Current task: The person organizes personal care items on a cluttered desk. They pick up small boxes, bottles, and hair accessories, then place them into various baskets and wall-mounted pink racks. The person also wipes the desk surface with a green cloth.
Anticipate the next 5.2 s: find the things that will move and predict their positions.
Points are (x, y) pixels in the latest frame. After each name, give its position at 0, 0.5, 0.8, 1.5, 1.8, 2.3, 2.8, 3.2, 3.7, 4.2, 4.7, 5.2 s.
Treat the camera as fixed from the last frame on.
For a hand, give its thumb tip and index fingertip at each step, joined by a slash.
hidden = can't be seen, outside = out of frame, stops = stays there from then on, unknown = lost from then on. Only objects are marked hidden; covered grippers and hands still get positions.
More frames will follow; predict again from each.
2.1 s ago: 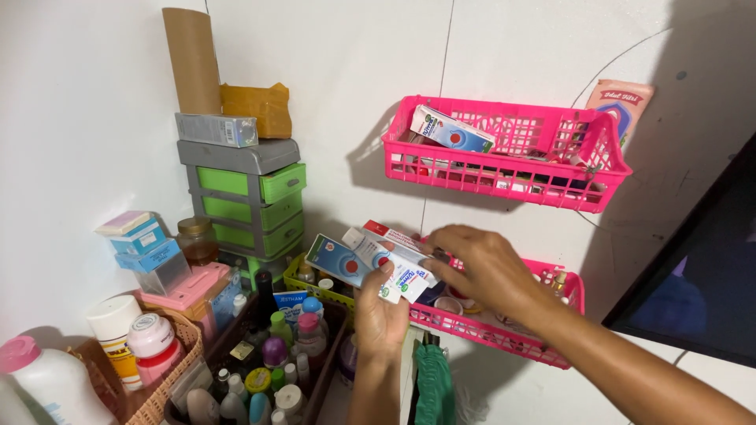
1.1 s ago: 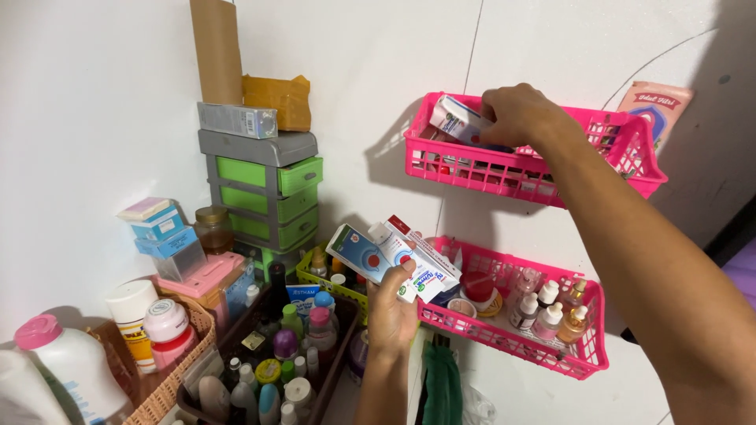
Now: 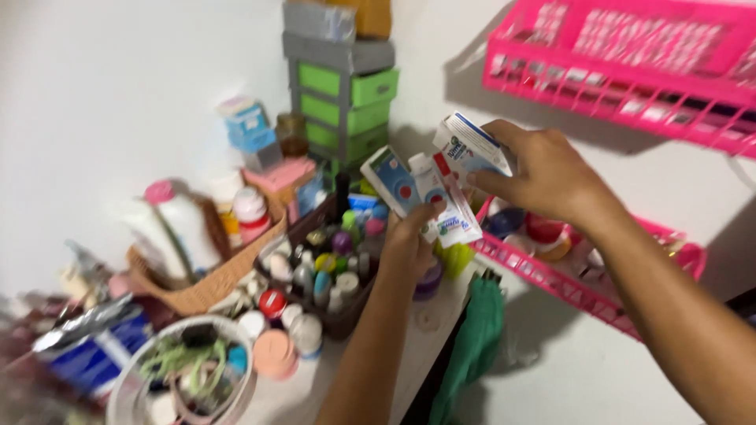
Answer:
bunch of medicine boxes and tube: (423, 196) (387, 280) (383, 323) (379, 351) (400, 362) (377, 348) stops
white and blue medicine box: (475, 148) (423, 293) (407, 339) (405, 341) (424, 347) (428, 359) stops
lip tint with teal cap: hidden hidden hidden hidden hidden hidden hidden hidden hidden hidden outside (506, 180)
small dark blue bottle: hidden hidden hidden hidden hidden hidden hidden (675, 64) (677, 67) (679, 63) outside (550, 179)
pink popsicle-shaped lip tint: hidden hidden hidden hidden hidden hidden hidden hidden hidden hidden (747, 51) (560, 232)
left hand: (443, 199)/(429, 181) (408, 296)/(401, 291) (402, 337)/(379, 316) (374, 338)/(355, 342) (412, 318)/(385, 319) (495, 270)/(485, 243) (513, 265)/(503, 241) (503, 263)/(493, 240) (501, 264)/(489, 244) (501, 263)/(489, 246) (487, 270)/(480, 247) (447, 275)/(427, 230)
right hand: (470, 184)/(473, 146) (402, 292)/(409, 254) (393, 333)/(407, 292) (396, 369)/(402, 310) (413, 360)/(413, 308) (603, 141)/(588, 122) (711, 90)/(673, 81) (692, 70)/(664, 57) (655, 95)/(635, 86) (656, 89)/(645, 81) (697, 9)/outside (517, 203)/(500, 178)

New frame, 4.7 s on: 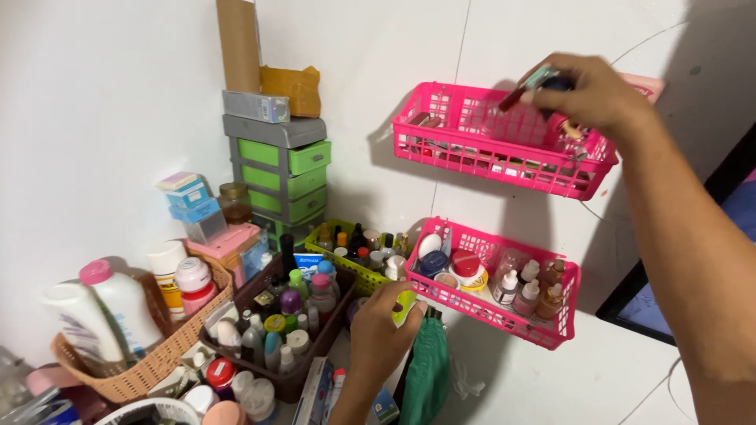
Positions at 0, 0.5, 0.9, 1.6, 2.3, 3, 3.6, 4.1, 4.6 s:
lip tint with teal cap: (527, 87) (415, 231) (316, 361) outside outside outside outside stops
small dark blue bottle: (555, 85) (446, 228) (340, 354) outside outside outside stops
pink popsicle-shaped lip tint: (563, 125) (465, 267) (368, 379) outside outside stops
left hand: (420, 307)/(413, 287) (382, 315)/(360, 277) (326, 379)/(323, 361) outside outside outside outside (312, 415)/outside (408, 352)/(402, 343)
right hand: (526, 100)/(526, 89) (427, 246)/(413, 227) (320, 372)/(303, 349) outside outside outside outside (303, 394)/(296, 373) (455, 224)/(452, 205)

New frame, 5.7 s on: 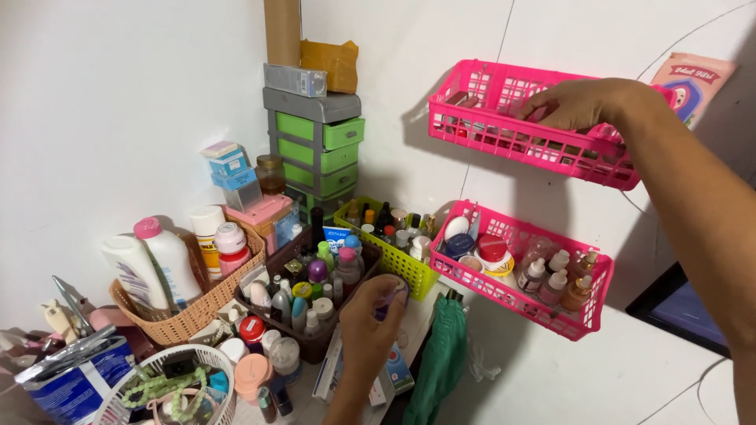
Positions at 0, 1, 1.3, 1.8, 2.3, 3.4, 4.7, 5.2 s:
bunch of red, pink and black lipsticks: hidden (530, 114) (534, 90) (425, 164) outside outside stops
left hand: (401, 294)/(399, 283) (397, 293)/(396, 285) (397, 294)/(394, 286) (339, 308)/(335, 291) (197, 386)/(226, 364) (239, 386)/(263, 366) (390, 278)/(404, 267) (386, 275)/(398, 263)
right hand: (527, 138)/(513, 120) (527, 140)/(522, 113) (541, 114)/(537, 71) (447, 201)/(403, 137) outside outside/(264, 416) (451, 96)/(459, 101) (457, 105)/(456, 108)

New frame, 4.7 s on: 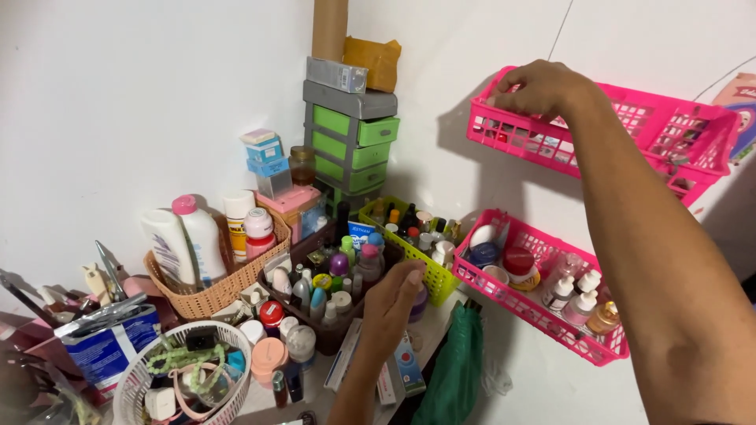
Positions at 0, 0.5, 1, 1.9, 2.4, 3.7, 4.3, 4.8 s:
bunch of brown and red lip gloss tubes: (506, 104) (505, 103) (508, 110) (544, 104) (369, 317) hidden hidden hidden
left hand: (414, 275)/(427, 266) (410, 271)/(422, 262) (402, 269)/(416, 263) (391, 269)/(406, 258) (282, 301)/(296, 286) (377, 292)/(394, 280) (409, 273)/(421, 267) (408, 273)/(420, 269)
right hand: (492, 100)/(499, 106) (496, 110)/(495, 113) (506, 123)/(496, 121) (541, 103)/(510, 77) (387, 339)/(343, 319) (435, 274)/(410, 259) (555, 123)/(544, 114) (562, 123)/(544, 140)

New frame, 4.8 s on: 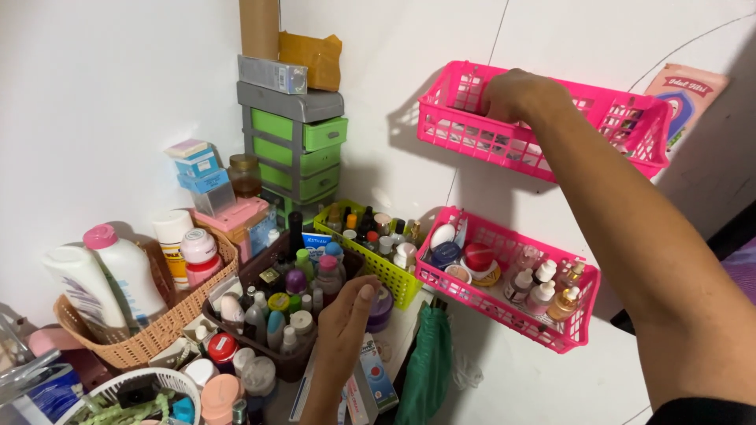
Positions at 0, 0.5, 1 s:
right hand: (509, 117)/(493, 134) (574, 137)/(561, 134) (573, 158)/(562, 145)

